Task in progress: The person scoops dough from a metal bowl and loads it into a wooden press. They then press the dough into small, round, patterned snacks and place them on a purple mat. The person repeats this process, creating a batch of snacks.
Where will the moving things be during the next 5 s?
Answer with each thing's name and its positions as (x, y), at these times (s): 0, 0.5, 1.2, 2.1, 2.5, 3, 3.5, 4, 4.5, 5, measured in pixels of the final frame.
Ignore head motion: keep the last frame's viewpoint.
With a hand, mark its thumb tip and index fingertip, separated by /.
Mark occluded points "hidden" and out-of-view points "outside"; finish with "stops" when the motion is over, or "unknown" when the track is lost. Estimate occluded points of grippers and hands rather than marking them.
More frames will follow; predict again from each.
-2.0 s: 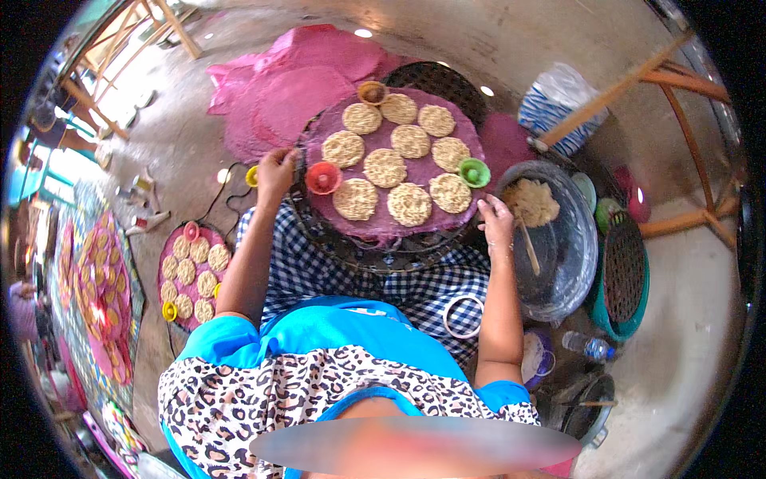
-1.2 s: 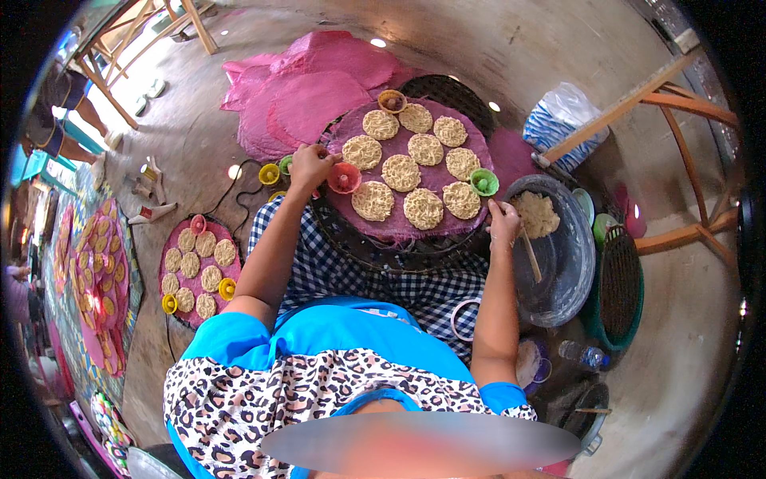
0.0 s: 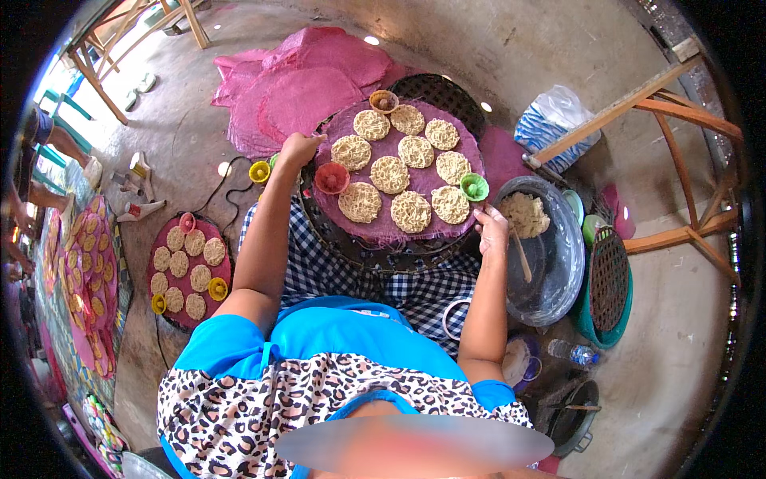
purple mat tray with round snacks and cups: (399, 168) (399, 164) (271, 133) (249, 173) (249, 173) (258, 167) (282, 160) stops
round pink mesh mat: (299, 105) (299, 105) (299, 105) (299, 105) (299, 105) (299, 105) (299, 105) (299, 105) (299, 105) (484, 106)
left hand: (322, 135)/(308, 151) (315, 138)/(311, 135) (178, 151)/(178, 137) (188, 197)/(186, 190) (190, 197)/(189, 189) (236, 132)/(225, 122) (413, 157)/(422, 135) (436, 155)/(431, 136) (433, 121)/(420, 110) (429, 87)/(421, 85)
right hand: (474, 209)/(478, 200) (480, 210)/(486, 195) (364, 160)/(370, 134) (308, 168)/(308, 156) (306, 171)/(310, 157) (313, 130)/(323, 128) (587, 297)/(590, 283) (580, 351)/(582, 343) (573, 330)/(574, 325) (565, 283)/(568, 281)

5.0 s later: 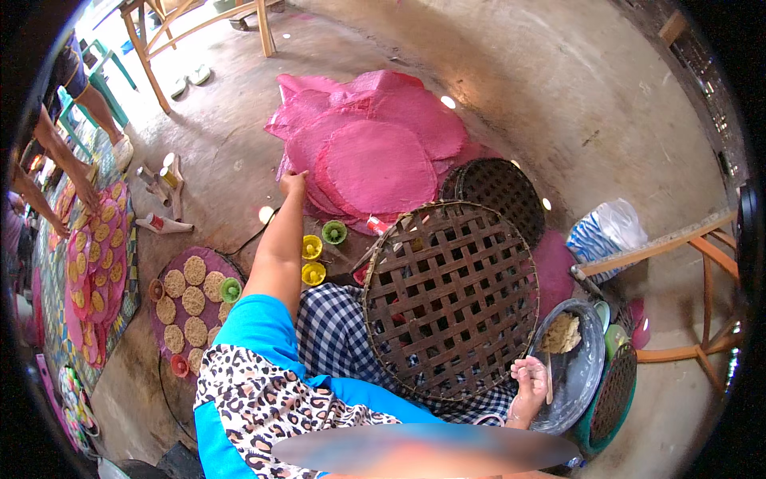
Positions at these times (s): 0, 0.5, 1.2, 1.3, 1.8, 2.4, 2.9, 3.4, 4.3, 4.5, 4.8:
round pink mesh mat: (365, 165) (380, 139) (542, 144) (575, 169) (524, 292) (479, 330) (465, 334) stops
pale pink ring mold: (485, 433) (485, 433) (485, 433) (485, 433) (485, 433) (488, 436) (497, 435) (461, 355) (420, 363) (426, 366) (428, 360)
wooden press half with red can barrel: (377, 234) hidden hidden hidden hidden hidden hidden (382, 266) (372, 234) (347, 189) (392, 207)
wooden press plunger with white piston: hidden hidden hidden hidden hidden hidden hidden (390, 287) (387, 243) (368, 190) (433, 229)
left hand: (303, 171)/(296, 173) (396, 67)/(391, 68) (666, 149)/(656, 135) (695, 190)/(681, 184) (531, 256)/(518, 248) (447, 304)/(442, 293) (336, 271)/(330, 262) (359, 301)/(365, 289) (356, 246)/(367, 235) (346, 204)/(348, 188) (391, 287)/(402, 261)
right hand: (522, 368)/(529, 358) (546, 401)/(552, 390) (575, 450)/(580, 442) (578, 448)/(581, 439) (565, 464)/(572, 455) (521, 461)/(528, 456) (513, 455)/(517, 456) (475, 379)/(482, 374) (442, 373)/(449, 369) (447, 375)/(459, 371) (533, 404)/(521, 366)

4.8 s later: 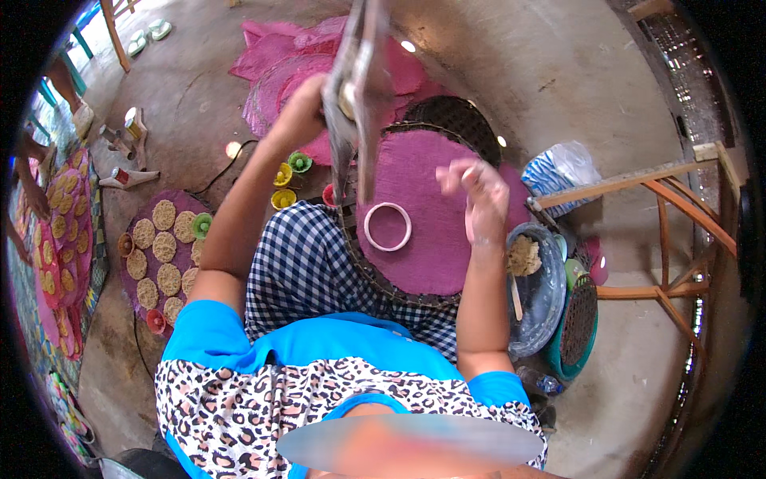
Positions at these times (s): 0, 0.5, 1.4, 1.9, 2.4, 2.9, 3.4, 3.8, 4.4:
wooden press half with red can barrel: (342, 98) (453, 202) (409, 216) (396, 213) (420, 218) (415, 218) (385, 205) (402, 210) (421, 221)
wooden press plunger with white piston: (373, 96) (473, 223) (431, 211) (415, 209) (435, 214) (432, 210) (400, 188) (422, 203) (441, 213)
left hand: (338, 115)/(346, 85) (410, 195)/(390, 159) (426, 238)/(429, 249) (409, 233)/(416, 251) (432, 238)/(433, 257) (431, 248)/(422, 270) (408, 229)/(399, 253) (417, 243)/(409, 272) (427, 249)/(419, 285)
right hand: (468, 174)/(452, 160) (514, 149)/(501, 121) (399, 154)/(414, 154) (380, 146)/(391, 152) (412, 151)/(423, 159) (443, 152)/(420, 158) (412, 223)/(412, 205) (407, 234)/(419, 213) (386, 241)/(393, 215)

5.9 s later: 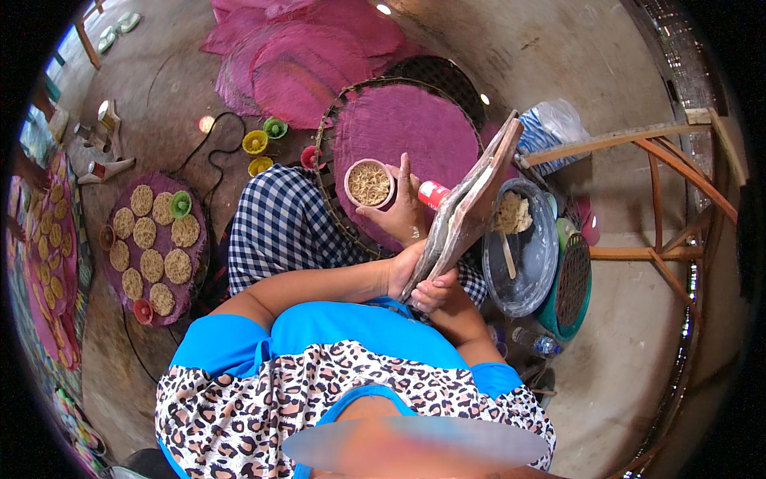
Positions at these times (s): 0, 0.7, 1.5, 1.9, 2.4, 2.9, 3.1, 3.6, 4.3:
pale pink ring mold: (370, 184) (412, 218) (380, 167) stops
wooden press half with red can barrel: (452, 210) (467, 240) (515, 290) (507, 297) (464, 189) (457, 197) (455, 142) (505, 113) (519, 116)
wooden press plunger with white piston: (475, 213) (486, 248) (516, 306) (511, 312) (487, 189) (492, 190) (521, 210) (488, 202) (501, 204)
left hand: (447, 242)/(432, 282) (455, 265)/(439, 301) (356, 181)/(333, 166) (370, 136)/(370, 103) (466, 199)/(470, 171) (466, 191)/(473, 175) (457, 162)/(462, 146) (518, 135)/(527, 127) (537, 139)/(536, 129)
right hand: (362, 211)/(413, 156) (440, 224)/(462, 198) (576, 290)/(571, 270) (557, 285)/(556, 267) (515, 228)/(513, 195) (480, 232)/(476, 218) (501, 237)/(492, 232) (499, 213)/(464, 227) (503, 219)/(509, 206)

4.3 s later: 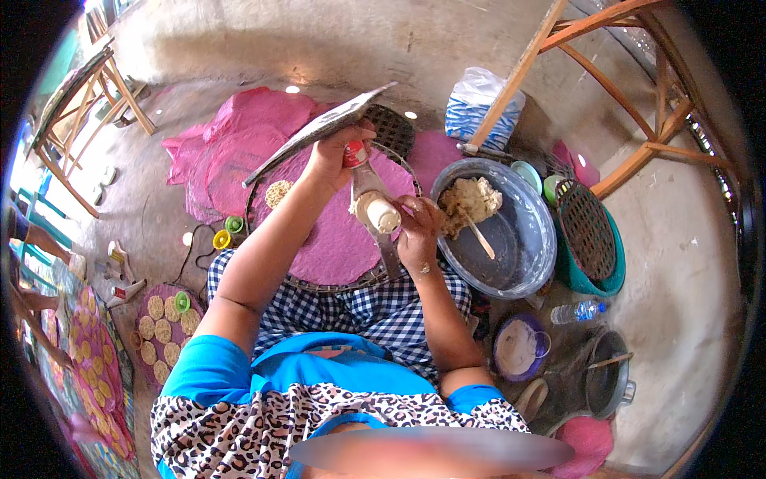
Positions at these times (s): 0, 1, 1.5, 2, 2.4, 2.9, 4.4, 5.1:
wooden press half with red can barrel: (335, 126) (368, 225) (328, 204) (379, 152) (413, 159) (424, 168) (312, 116) (158, 171)
wooden press plunger with white piston: (376, 208) (399, 162) (384, 164) hidden hidden hidden (367, 212) (231, 227)
flat wooden spatula: (481, 237) (481, 237) (481, 237) (481, 237) (481, 237) (481, 237) (481, 237) (476, 216)
left hand: (365, 132)/(363, 124) (389, 182)/(385, 168) (372, 183)/(370, 171) (393, 145)/(388, 130) (424, 163)/(421, 141) (426, 170)/(428, 148) (341, 158)/(346, 129) (164, 171)/(176, 145)
right hand: (400, 219)/(392, 204) (375, 171)/(361, 171) (363, 178)/(364, 179) (438, 180)/(436, 170) (414, 202)/(428, 157) (429, 227)/(448, 168) (429, 273)/(429, 267) (482, 222)/(481, 227)

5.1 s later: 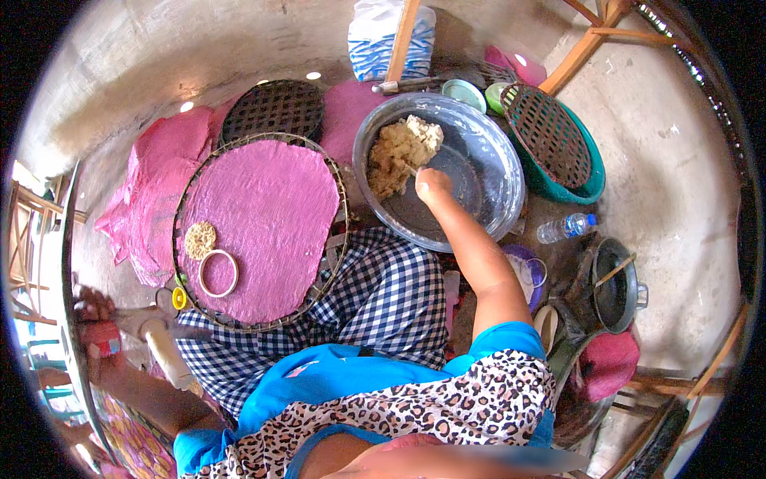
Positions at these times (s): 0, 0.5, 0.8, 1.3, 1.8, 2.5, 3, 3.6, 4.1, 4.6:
wooden press half with red can barrel: (79, 335) (84, 345) (83, 352) (85, 341) (88, 352) (87, 282) (229, 185) (204, 191) (228, 205) (227, 198)
wooden press plunger with white piston: (156, 335) (147, 346) (143, 348) (148, 346) (146, 350) (137, 324) (219, 278) (183, 265) (180, 262) (182, 258)
flat wooden spatula: (413, 171) (481, 118) (444, 120) (425, 143) (417, 154) (454, 171) (227, 219) (255, 197) (222, 289) (217, 278)
scoop of pale dough: hidden hidden hidden hidden hidden (410, 159) (227, 110) (216, 157) (229, 191) (226, 189)
left hand: (82, 335)/(77, 299) (87, 339)/(82, 322) (90, 344)/(85, 328) (95, 346)/(88, 324) (101, 351)/(91, 331) (107, 274)/(90, 252) (232, 175)/(214, 149) (209, 191)/(198, 169) (229, 204)/(218, 190) (223, 197)/(212, 185)
right hand: (421, 177)/(423, 181) (476, 118)/(478, 121) (440, 134)/(442, 135) (413, 158)/(415, 159) (399, 169)/(403, 171) (460, 170)/(464, 173) (308, 206)/(296, 165) (343, 189)/(327, 169) (284, 225)/(267, 216) (286, 222)/(271, 207)

